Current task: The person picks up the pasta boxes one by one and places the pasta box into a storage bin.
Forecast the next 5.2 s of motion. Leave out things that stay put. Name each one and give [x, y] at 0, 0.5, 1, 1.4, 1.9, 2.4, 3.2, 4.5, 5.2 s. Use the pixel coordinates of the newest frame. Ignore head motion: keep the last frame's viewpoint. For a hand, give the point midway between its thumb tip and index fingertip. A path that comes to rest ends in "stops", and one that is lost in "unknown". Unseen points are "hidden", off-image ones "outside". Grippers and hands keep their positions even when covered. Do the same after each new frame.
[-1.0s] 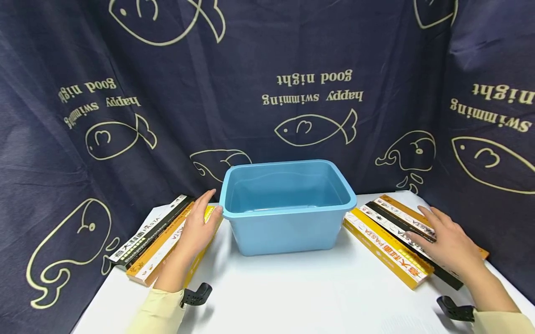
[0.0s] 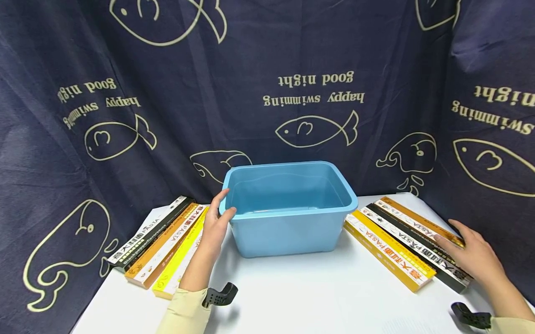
orange-brown pasta box: [421, 225] [421, 225] [421, 225] [422, 226] [422, 225] [424, 224] [424, 216] [417, 187] [396, 172]
right hand: [451, 228] [461, 233] [469, 243] [473, 251] [476, 255] [476, 245] [476, 226] [470, 197] [453, 177]

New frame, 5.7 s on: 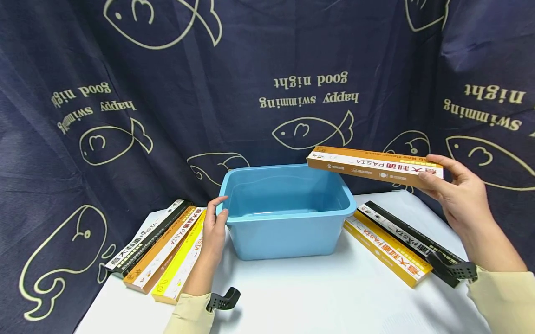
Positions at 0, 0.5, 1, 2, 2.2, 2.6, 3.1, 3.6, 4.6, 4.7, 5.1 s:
orange-brown pasta box: [373, 166] [353, 165] [335, 165] [305, 175] [299, 177] [292, 180] [287, 185] [285, 187] [283, 193] stops
right hand: [426, 165] [402, 160] [378, 157] [339, 156] [331, 158] [323, 158] [314, 161] [309, 163] [306, 165] stops

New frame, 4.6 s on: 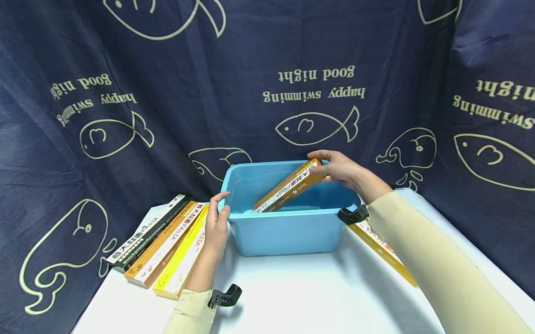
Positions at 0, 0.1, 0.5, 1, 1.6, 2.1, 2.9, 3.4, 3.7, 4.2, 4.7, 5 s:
orange-brown pasta box: [287, 190] [286, 190] [284, 191] [286, 191] [285, 209] stops
right hand: [310, 162] [311, 162] [311, 166] [316, 168] [323, 162] [333, 157] [361, 160] [377, 172] [386, 180] [398, 192] [406, 205] [411, 213]

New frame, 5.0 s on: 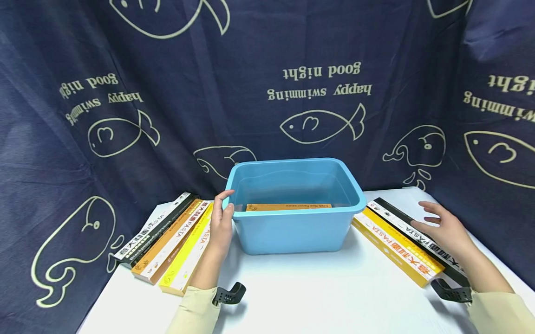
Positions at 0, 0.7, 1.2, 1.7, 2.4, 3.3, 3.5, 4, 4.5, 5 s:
black pasta box: [415, 235] [415, 235] [415, 235] [415, 235] [414, 234] [419, 229] [420, 227] [420, 223] [419, 218] [421, 210]
right hand: [419, 213] [433, 229] [436, 236] [438, 240] [438, 243] [447, 238] [448, 235] [448, 230] [448, 225] [451, 217]

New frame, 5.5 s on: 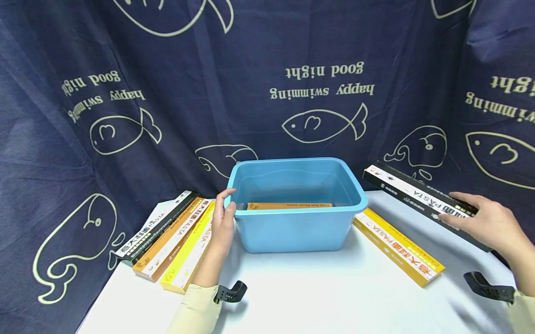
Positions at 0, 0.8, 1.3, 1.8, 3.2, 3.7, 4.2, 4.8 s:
black pasta box: [421, 201] [416, 188] [408, 184] [393, 180] [354, 184] [336, 185] [323, 187] [312, 189]
right hand: [451, 208] [446, 192] [436, 188] [417, 183] [375, 183] [356, 183] [344, 184] [330, 186]

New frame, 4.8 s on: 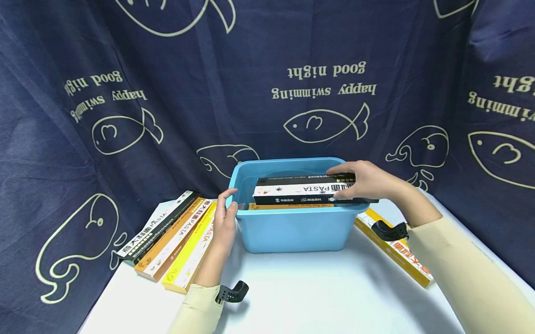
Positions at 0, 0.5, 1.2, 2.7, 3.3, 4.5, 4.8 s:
black pasta box: [313, 189] [306, 192] [297, 199] [301, 203] hidden hidden hidden
right hand: [332, 186] [322, 187] [311, 193] [304, 200] [309, 189] [347, 171] [363, 172]

